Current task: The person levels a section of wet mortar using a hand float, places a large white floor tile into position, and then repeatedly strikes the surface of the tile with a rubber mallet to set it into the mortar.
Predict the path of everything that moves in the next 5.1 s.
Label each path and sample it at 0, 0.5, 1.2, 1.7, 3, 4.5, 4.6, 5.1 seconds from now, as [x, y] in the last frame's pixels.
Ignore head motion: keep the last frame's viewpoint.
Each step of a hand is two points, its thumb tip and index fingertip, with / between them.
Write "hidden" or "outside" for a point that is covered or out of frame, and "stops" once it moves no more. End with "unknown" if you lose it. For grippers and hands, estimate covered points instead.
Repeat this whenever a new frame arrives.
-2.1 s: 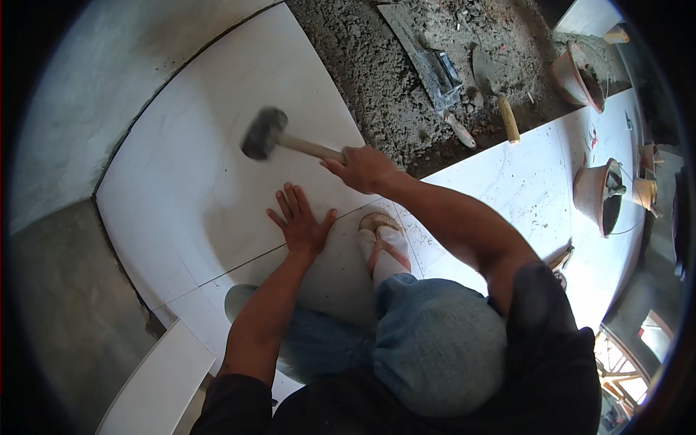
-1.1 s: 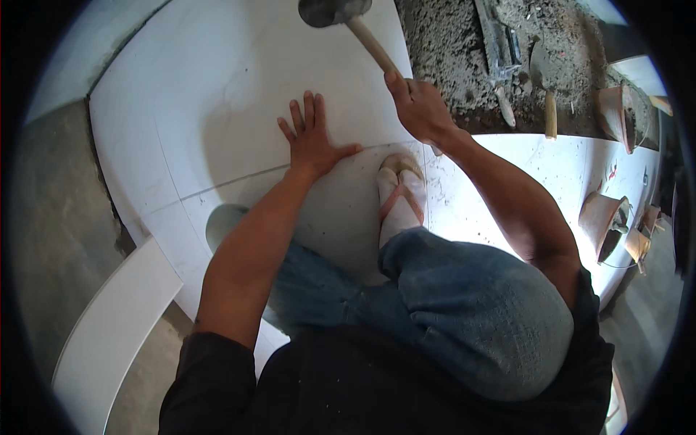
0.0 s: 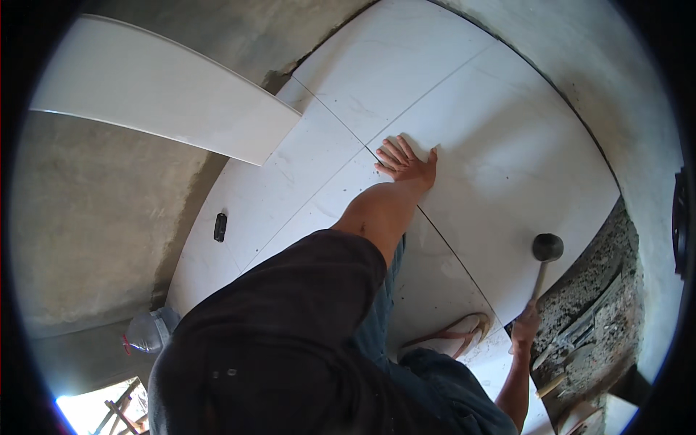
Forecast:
rubber mallet with wooden handle: [543, 268] [547, 255] [561, 238] [559, 204] [512, 134] [525, 111] [514, 132] [520, 152]
left hand: [436, 153]/[401, 138] [420, 141]/[389, 124] [497, 91]/[481, 63] [498, 86]/[485, 59] [458, 98]/[456, 77] [478, 79]/[479, 62] [477, 76]/[478, 58] [480, 84]/[475, 63]
right hand: [534, 302]/[521, 311] [537, 292]/[528, 302] [557, 267]/[548, 277] [546, 242]/[543, 258] [511, 169]/[510, 191] [516, 156]/[515, 175] [512, 156]/[511, 174] [519, 174]/[514, 197]

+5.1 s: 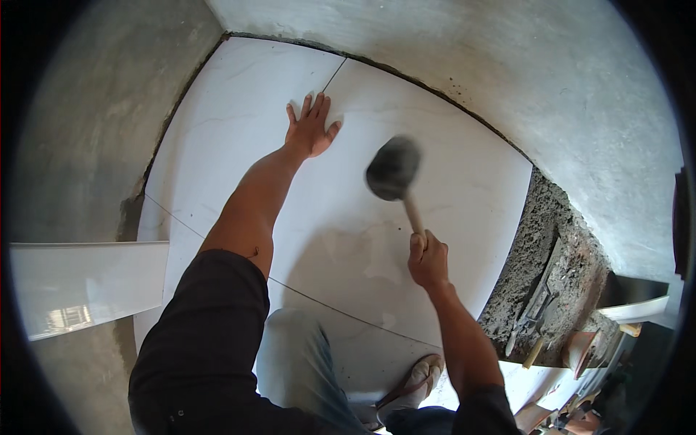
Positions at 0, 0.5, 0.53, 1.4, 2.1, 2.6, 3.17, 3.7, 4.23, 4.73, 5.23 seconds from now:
rubber mallet with wooden handle: [405, 194] [419, 196] [416, 202] [440, 182] [417, 190] [415, 210] [405, 230] [442, 224] [412, 265] stops
long hand float: [541, 294] [541, 294] [541, 294] [541, 294] [541, 294] [541, 294] [541, 294] [541, 294] [541, 294] [541, 294] [546, 272]
left hand: [335, 123]/[324, 98] [324, 162]/[298, 137] [325, 166]/[297, 141] [293, 239]/[256, 225] [327, 303]/[347, 280] [328, 304]/[348, 284] [325, 300]/[346, 279] [321, 299]/[343, 277] [316, 292]/[338, 264] [305, 290]/[324, 260] [293, 291]/[310, 259]
right hand: [411, 224]/[414, 243] [425, 238]/[424, 248] [429, 240]/[428, 253] [436, 228]/[431, 261] [417, 249]/[417, 270] [414, 264]/[414, 284] [412, 258]/[413, 276] [426, 265]/[421, 281] [417, 304]/[431, 298] [521, 350]/[533, 354] [537, 286]/[547, 281]

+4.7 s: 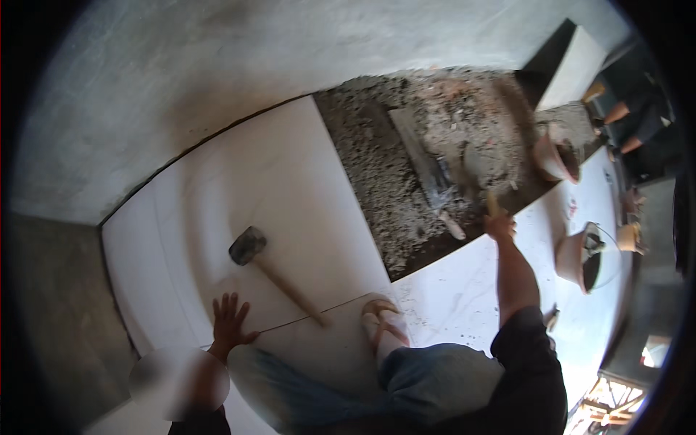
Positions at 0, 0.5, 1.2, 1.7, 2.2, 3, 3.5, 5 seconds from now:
long hand float: [422, 160] [408, 145] [330, 142] [330, 138] [358, 161] [357, 186] [369, 209] [446, 166]
left hand: [257, 333]/[245, 305] [253, 340]/[241, 312] [255, 346]/[241, 317] [254, 347]/[239, 319] [252, 344]/[235, 316] [248, 340]/[231, 313] unknown
right hand: [485, 216]/[503, 206] [422, 161]/[429, 146] [344, 136]/[351, 142] [345, 128]/[356, 132] [368, 151]/[374, 160] [365, 179]/[376, 182] [380, 203]/[385, 208] [340, 239]/[347, 217]

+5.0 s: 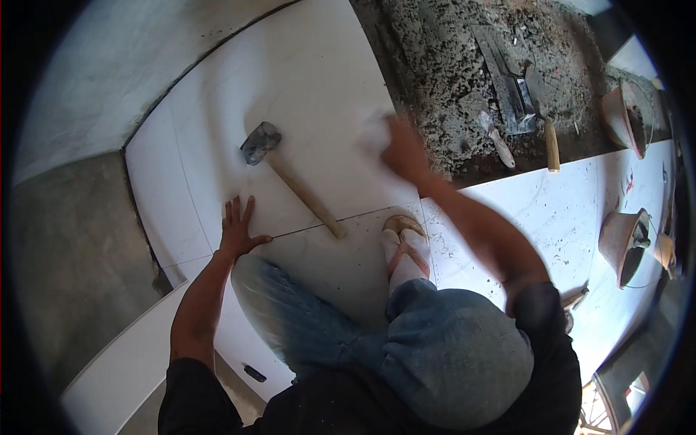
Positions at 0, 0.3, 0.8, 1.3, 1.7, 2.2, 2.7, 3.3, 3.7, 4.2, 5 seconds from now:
rubber mallet with wooden handle: [277, 165] [285, 151] [266, 80] [282, 41] [284, 33] [286, 37] [300, 35] [306, 30] [312, 48] [300, 46] [323, 56]
left hand: [268, 241]/[249, 197] [296, 214]/[266, 183] [260, 158]/[232, 155] unknown
right hand: [371, 139]/[383, 115] [316, 203]/[321, 183] [305, 106]/[332, 109] [308, 75]/[332, 90] [310, 66]/[331, 86] [315, 79]/[331, 99] [316, 82]/[335, 99] [332, 70]/[349, 93] [342, 75]/[362, 100] [340, 66]/[357, 97] [353, 108]/[375, 134]

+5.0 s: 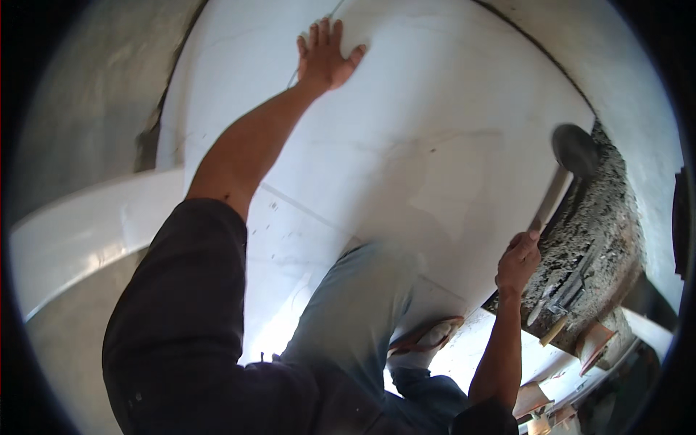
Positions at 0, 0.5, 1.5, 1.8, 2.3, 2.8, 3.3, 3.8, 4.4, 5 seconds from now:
rubber mallet with wooden handle: [562, 177] [536, 223] [494, 228] [462, 249] [446, 246] [483, 214] [465, 234] [446, 234] [463, 229] [483, 200]
left hand: [362, 48]/[335, 21] [308, 167]/[273, 143] [422, 238]/[417, 196] [415, 233]/[416, 199] [410, 227]/[407, 191] [419, 223]/[416, 189] [414, 226]/[408, 191] unknown
right hand: [529, 228]/[510, 247] [504, 267]/[487, 281] [500, 281]/[508, 271] [467, 291]/[473, 288] [468, 287]/[472, 284] [473, 274]/[471, 277] [467, 271]/[468, 278] [468, 272]/[470, 272] [475, 269]/[471, 274] [479, 257]/[470, 264]

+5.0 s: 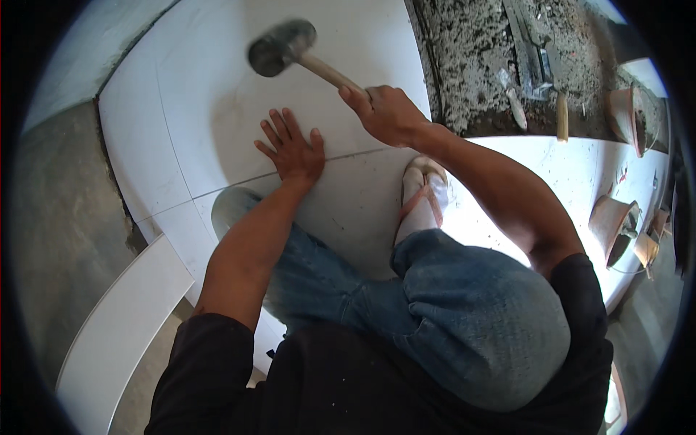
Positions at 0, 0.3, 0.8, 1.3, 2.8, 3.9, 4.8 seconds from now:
rubber mallet with wooden handle: [303, 60] [299, 72] [320, 68] [298, 83] [371, 54] [379, 122] [383, 52]
right hand: [348, 97]/[375, 114] [347, 94]/[375, 114] [356, 89]/[382, 102] [361, 98]/[385, 103] [393, 85]/[419, 107] [393, 120]/[413, 127] [413, 78]/[430, 95]

